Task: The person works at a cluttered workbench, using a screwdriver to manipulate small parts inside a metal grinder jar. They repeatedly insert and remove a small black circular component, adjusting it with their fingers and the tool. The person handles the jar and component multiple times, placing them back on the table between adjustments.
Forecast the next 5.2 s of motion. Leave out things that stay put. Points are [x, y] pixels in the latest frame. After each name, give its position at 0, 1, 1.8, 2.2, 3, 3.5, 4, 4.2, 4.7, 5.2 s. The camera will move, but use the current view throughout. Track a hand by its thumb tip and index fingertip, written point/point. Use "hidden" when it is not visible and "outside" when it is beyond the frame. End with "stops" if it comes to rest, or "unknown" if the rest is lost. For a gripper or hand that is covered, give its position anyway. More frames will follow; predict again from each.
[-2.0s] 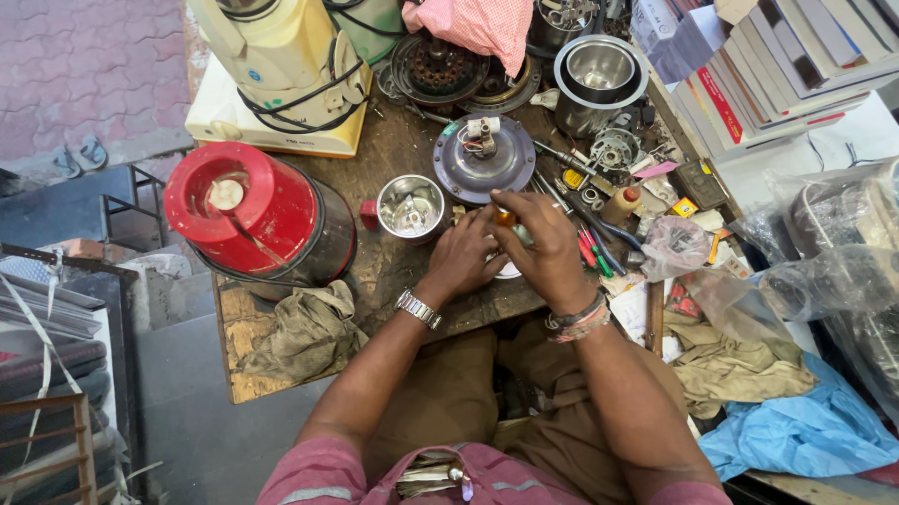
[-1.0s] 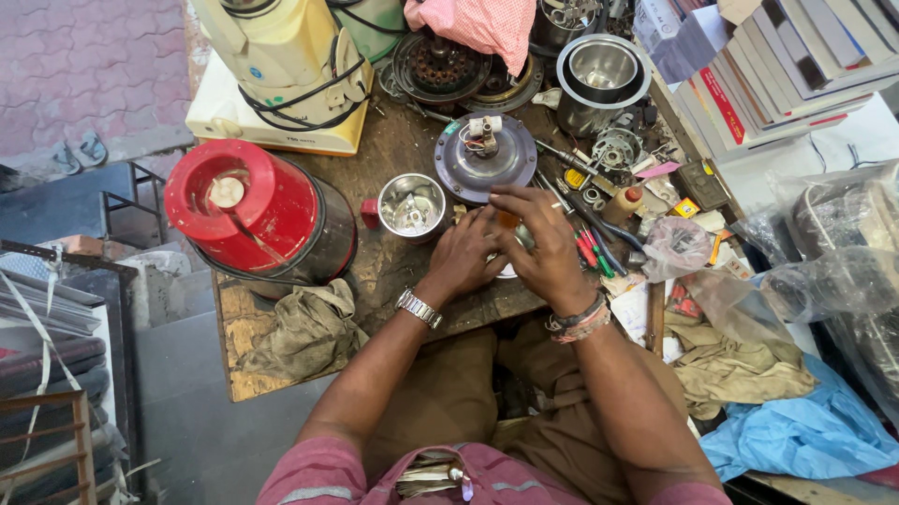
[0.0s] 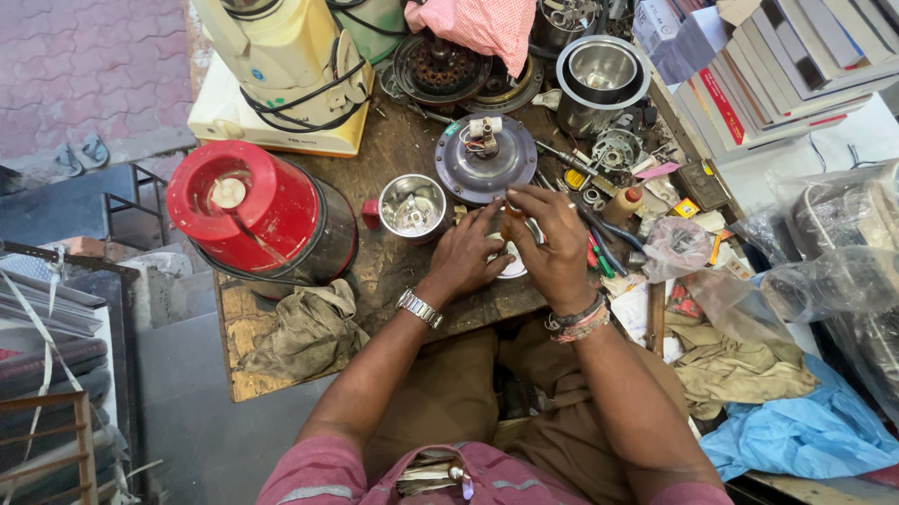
orange-handled screwdriver: [511, 220] [505, 218] [517, 223] [559, 202] [551, 207] stops
left hand: [509, 263]/[501, 253] [504, 264]/[503, 239] [505, 263]/[509, 235] [508, 253]/[509, 252] [514, 245]/[511, 250] [509, 250]/[505, 253] [504, 258]/[504, 258] [474, 265]/[481, 250] [415, 279]/[412, 274] [482, 285]/[470, 239]
right hand: [506, 218]/[512, 191] [495, 239]/[504, 188] [509, 241]/[515, 179] [546, 202]/[558, 159] [538, 208]/[543, 168] [536, 209]/[542, 169] [536, 210]/[542, 170] [533, 211]/[540, 172] [529, 211]/[534, 173] [532, 220]/[537, 180]

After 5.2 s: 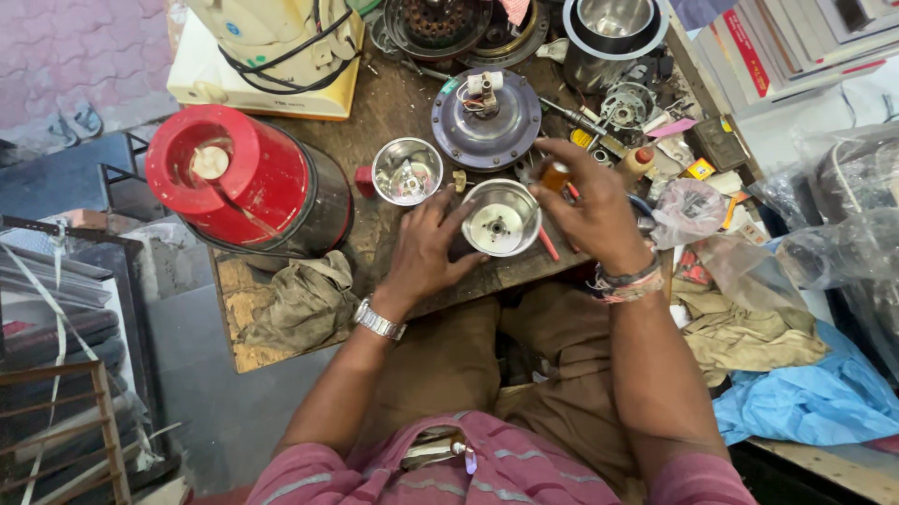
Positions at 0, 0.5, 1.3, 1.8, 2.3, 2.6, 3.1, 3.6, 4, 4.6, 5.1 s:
steel grinder jar with red handle: [500, 219] [502, 219] [499, 219] [499, 219] [499, 219] [499, 219] [499, 219] [499, 219] [499, 211] [519, 201] [525, 211]
orange-handled screwdriver: [552, 177] [627, 134] [562, 160] [576, 168] stops
left hand: [480, 256]/[467, 207] [487, 262]/[479, 244] [487, 264]/[453, 230] [485, 266]/[450, 230] [480, 261]/[454, 228] [475, 260]/[450, 226] [475, 252]/[450, 216] [490, 306]/[459, 271] [484, 273]/[453, 232] [503, 250]/[498, 233] [500, 252]/[499, 226]
right hand: [534, 189]/[540, 144] [621, 138]/[646, 128] [562, 200]/[566, 182] [659, 313]/[664, 300] [640, 364]/[675, 331] [650, 358]/[676, 330] [653, 352]/[676, 328] [640, 341]/[662, 318] [512, 199]/[527, 177] [538, 199]/[539, 180] [565, 218]/[566, 191]

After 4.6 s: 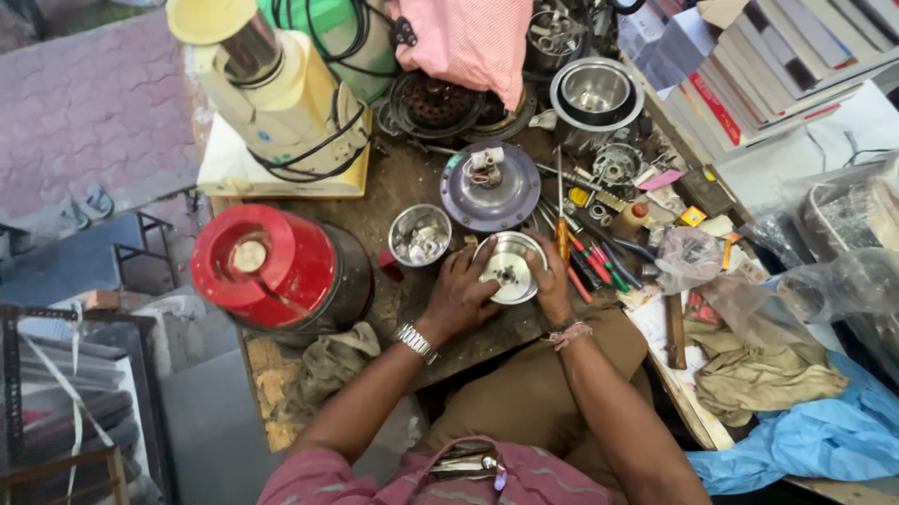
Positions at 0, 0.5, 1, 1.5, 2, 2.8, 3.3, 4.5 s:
steel grinder jar with red handle: [510, 268] [517, 276] [513, 277] [512, 274] [523, 269] [525, 266] [538, 268] [551, 277]
smaller steel jar with red handle and blade: [420, 236] [420, 236] [420, 236] [420, 236] [420, 236] [420, 236] [412, 234] [390, 219]
left hand: [499, 307]/[494, 291] [497, 309]/[493, 285] [502, 312]/[497, 283] [518, 304]/[504, 268] [533, 285]/[508, 265] [517, 293]/[498, 244] [423, 262]/[407, 247] [494, 228]/[491, 185]
right hand: [528, 256]/[527, 236] [556, 272]/[553, 244] [583, 266]/[543, 249] [561, 256]/[536, 239] [570, 249]/[534, 236] [574, 255]/[538, 239] [580, 251]/[545, 235] [588, 253]/[557, 229]

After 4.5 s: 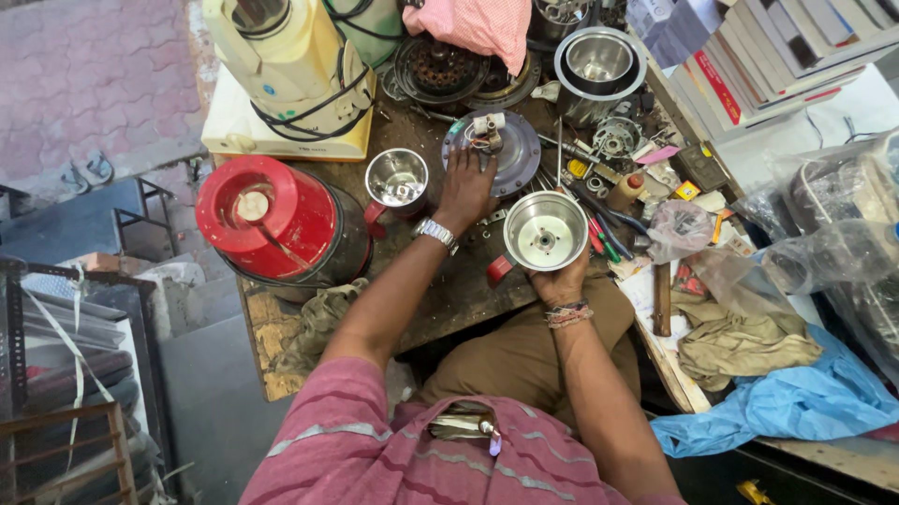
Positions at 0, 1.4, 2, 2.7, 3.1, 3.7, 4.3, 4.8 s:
steel grinder jar with red handle: [545, 233] [499, 214] [477, 218] [489, 245] stops
orange-handled screwdriver: [559, 166] [559, 166] [559, 166] [559, 166] [553, 186] [573, 193] [595, 209] [595, 209]
left hand: [493, 200]/[491, 157] [489, 239]/[484, 237] [444, 222]/[463, 227] [481, 277]/[469, 266] [483, 281]/[466, 262] [485, 281]/[465, 263] [492, 282]/[469, 231] [488, 282]/[465, 223]
right hand: [583, 221]/[554, 198] [541, 231]/[530, 213] [519, 241]/[523, 215] [542, 234]/[544, 228] [528, 231]/[538, 214] [573, 228]/[573, 200] [544, 220]/[552, 207] [539, 215]/[554, 201]

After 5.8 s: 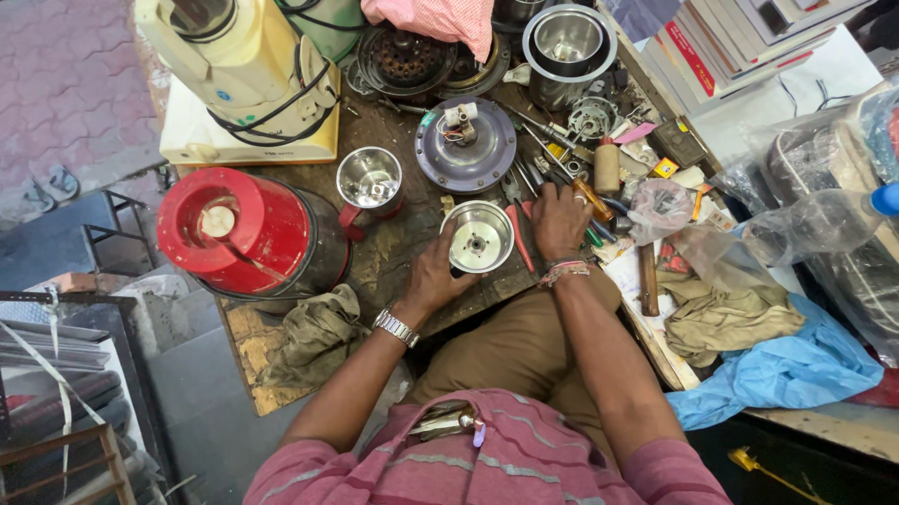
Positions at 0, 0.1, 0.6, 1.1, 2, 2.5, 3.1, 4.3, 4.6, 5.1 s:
steel grinder jar with red handle: [478, 237] [477, 237] [485, 230] [497, 227] [495, 227] [498, 223] [500, 224] [501, 229] [471, 232] [469, 215]
metal socket wrench tube: [531, 175] [531, 178] [567, 217] [538, 216] [509, 222] [510, 213] [508, 210] [578, 215] [573, 220] [538, 224]
left hand: [478, 274]/[450, 215] [477, 274]/[450, 215] [478, 273]/[470, 240] [477, 253]/[481, 240] [474, 253]/[484, 234] [480, 253]/[484, 242] [485, 251]/[486, 244] [491, 267]/[482, 247] [470, 243]/[456, 254] [436, 216]/[450, 226]
right hand: [538, 201]/[548, 192] [537, 200]/[545, 194] [535, 229]/[546, 204] [514, 215]/[516, 210] [500, 213]/[507, 207] [507, 211]/[516, 203] [503, 213]/[519, 206] [624, 211]/[608, 208] [613, 214]/[610, 202] [549, 210]/[573, 188]

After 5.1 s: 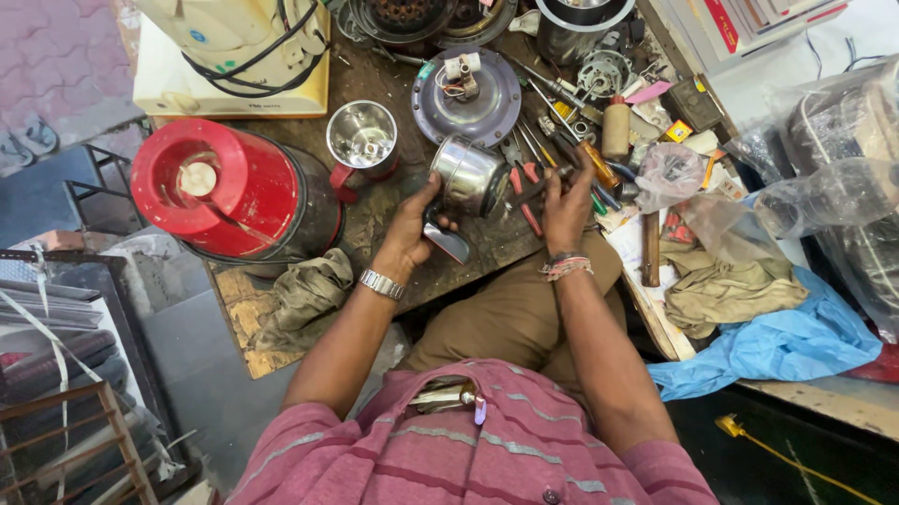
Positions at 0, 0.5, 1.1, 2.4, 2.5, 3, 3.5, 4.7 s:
steel grinder jar with red handle: [468, 177] [477, 172] [478, 177] [419, 197] [417, 192] [359, 113] stops
metal socket wrench tube: [541, 187] hidden hidden [485, 163] stops
black circular jar base component: [497, 191] [501, 198] [513, 204] [509, 196] [510, 198] [511, 193] [492, 198] [489, 192]
left hand: [432, 176]/[448, 188] [449, 182]/[452, 195] [442, 180]/[448, 192] [413, 235]/[398, 220] [412, 229]/[397, 215] [373, 157]/[345, 139] [480, 199]/[470, 178] [488, 203]/[469, 174]
right hand: [552, 172]/[579, 149] [519, 196]/[549, 160] [486, 224]/[516, 164] [511, 211]/[519, 171] [510, 211]/[518, 172] [513, 206]/[520, 170] [503, 205]/[509, 175] [499, 205]/[506, 191]

